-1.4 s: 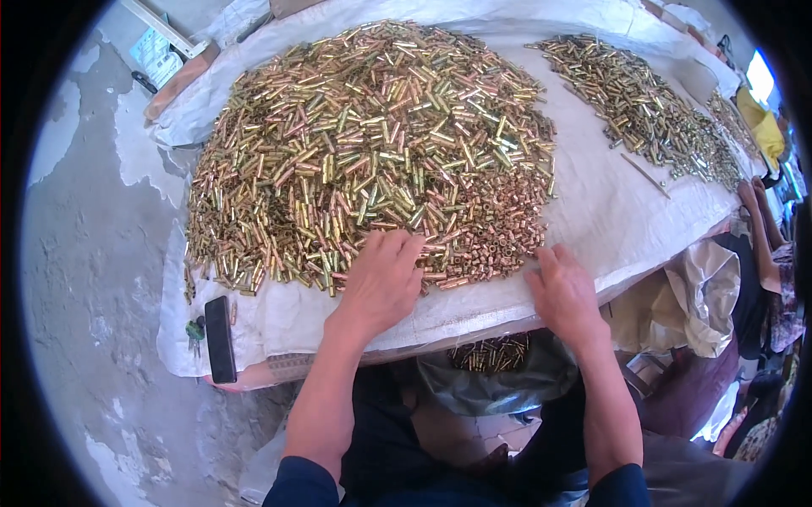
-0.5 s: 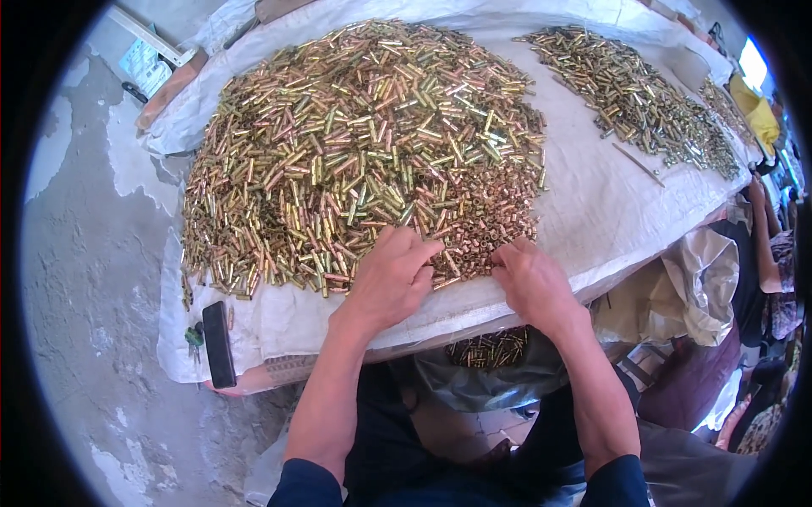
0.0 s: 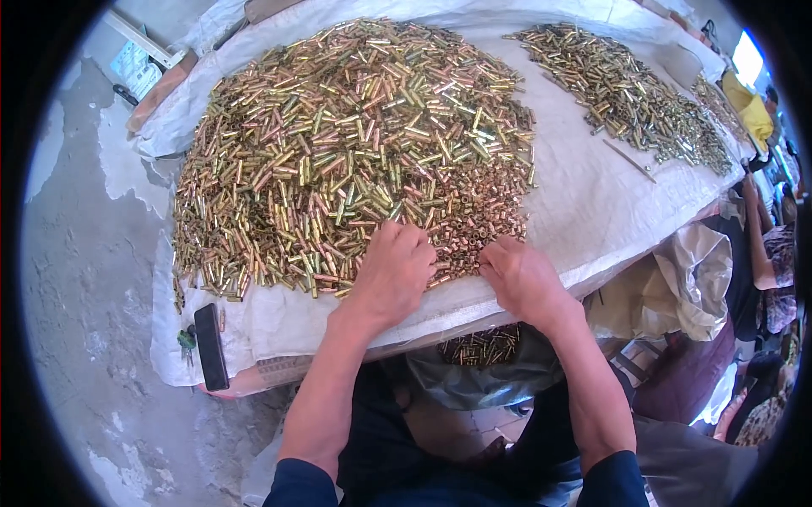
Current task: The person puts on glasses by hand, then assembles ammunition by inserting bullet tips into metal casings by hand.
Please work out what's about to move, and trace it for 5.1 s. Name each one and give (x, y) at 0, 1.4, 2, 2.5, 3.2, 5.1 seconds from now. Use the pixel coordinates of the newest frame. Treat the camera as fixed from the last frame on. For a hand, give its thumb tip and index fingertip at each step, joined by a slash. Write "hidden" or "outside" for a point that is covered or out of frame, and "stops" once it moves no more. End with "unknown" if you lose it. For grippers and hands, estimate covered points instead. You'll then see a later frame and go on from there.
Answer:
brass-colored metal casing: hidden (449, 283) (462, 324) (464, 329) (462, 320) hidden
left hand: (430, 270)/(428, 261) (442, 292)/(448, 275) (459, 306)/(460, 325) (463, 310)/(459, 329) (454, 302)/(455, 320) (433, 274)/(424, 272)
right hand: (488, 268)/(493, 268) (468, 285)/(464, 278) (464, 329)/(477, 318) (463, 339)/(483, 330) (464, 338)/(477, 329) (479, 275)/(490, 269)

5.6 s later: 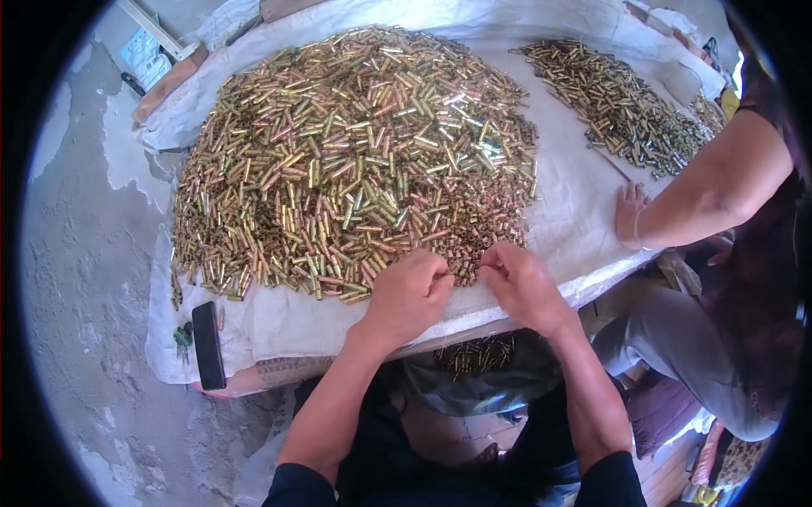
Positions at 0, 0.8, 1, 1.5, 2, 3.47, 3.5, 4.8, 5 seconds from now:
brass-colored metal casing: (448, 273) (448, 280) (452, 285) (459, 290) hidden hidden hidden hidden hidden
small copper bullet tip: (481, 266) (464, 285) (462, 288) hidden hidden hidden hidden hidden hidden
brass-colored metal casing: hidden hidden hidden hidden hidden (432, 269) (432, 269) (459, 291) (461, 291)
small copper bullet tip: hidden hidden hidden hidden hidden (489, 270) (488, 270) (468, 291) (467, 292)
left hand: (448, 281)/(442, 271) (447, 272)/(442, 271) (448, 276)/(450, 278) (453, 286)/(455, 285) (471, 309)/(471, 331) (432, 279)/(438, 258) (430, 279)/(437, 258) (458, 303)/(459, 286) (461, 302)/(462, 287)
right hand: (485, 271)/(490, 268) (471, 290)/(473, 283) (470, 293)/(472, 286) (468, 301)/(472, 294) (474, 333)/(488, 327) (498, 280)/(498, 273) (496, 279)/(496, 272) (471, 294)/(472, 289) (471, 299)/(471, 290)

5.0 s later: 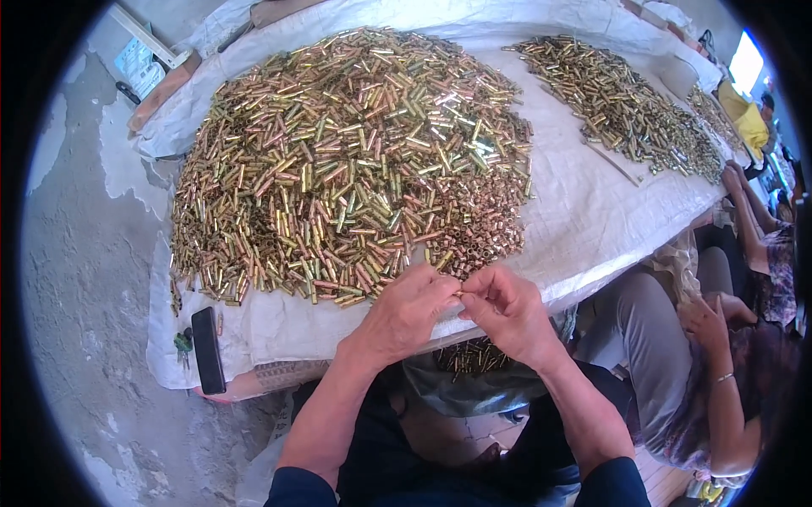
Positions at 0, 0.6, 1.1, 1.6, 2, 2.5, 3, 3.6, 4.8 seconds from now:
brass-colored metal casing: hidden hidden hidden hidden hidden hidden (433, 271) (441, 275) (466, 304)
left hand: (455, 304)/(455, 288) (458, 321)/(450, 336) (485, 366)/(470, 365) (446, 270)/(429, 264) (442, 278)/(431, 264) (434, 267)/(423, 264) (433, 283)/(436, 258) (443, 275)/(438, 265) (461, 296)/(462, 298)
right hand: (465, 300)/(465, 292) (457, 340)/(465, 338) (499, 287)/(499, 278) (477, 280)/(482, 268) (483, 283)/(486, 276) (459, 283)/(473, 273) (475, 288)/(484, 282) (479, 295)/(479, 285) (473, 307)/(475, 302)

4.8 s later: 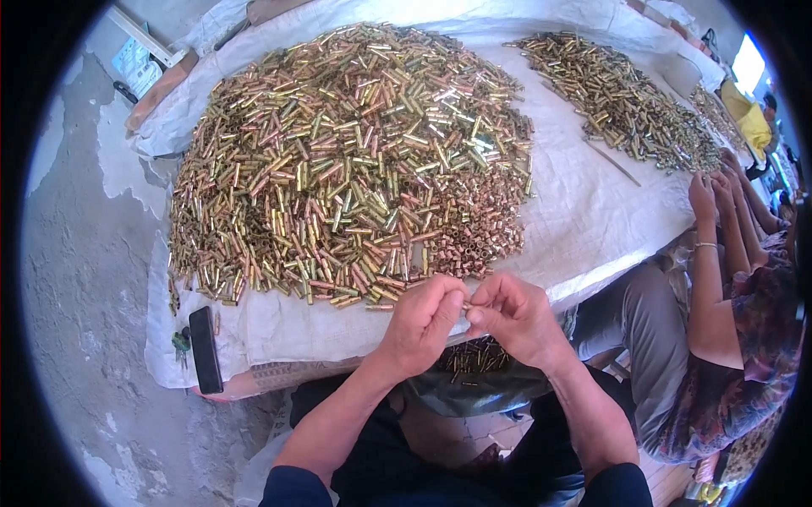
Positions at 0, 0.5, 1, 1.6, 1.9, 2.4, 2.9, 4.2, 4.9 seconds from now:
brass-colored metal casing: hidden hidden hidden (442, 279) (444, 280) (441, 277) (451, 285) (483, 346) hidden
small copper bullet tip: hidden hidden hidden hidden (475, 270) (463, 281) (458, 288) hidden hidden
left hand: (459, 298)/(460, 299) (461, 326)/(460, 317) (429, 284)/(418, 272) (437, 290)/(428, 282) (439, 293)/(438, 275) (439, 275)/(440, 263) (443, 279)/(446, 278) (477, 350)/(476, 351) (437, 283)/(432, 272)
right hand: (471, 308)/(474, 304) (494, 322)/(494, 320) (485, 277)/(491, 274) (486, 277)/(490, 272) (481, 276)/(482, 268) (468, 286)/(468, 282) (465, 291)/(461, 284) (491, 345)/(496, 340) (488, 270)/(494, 266)

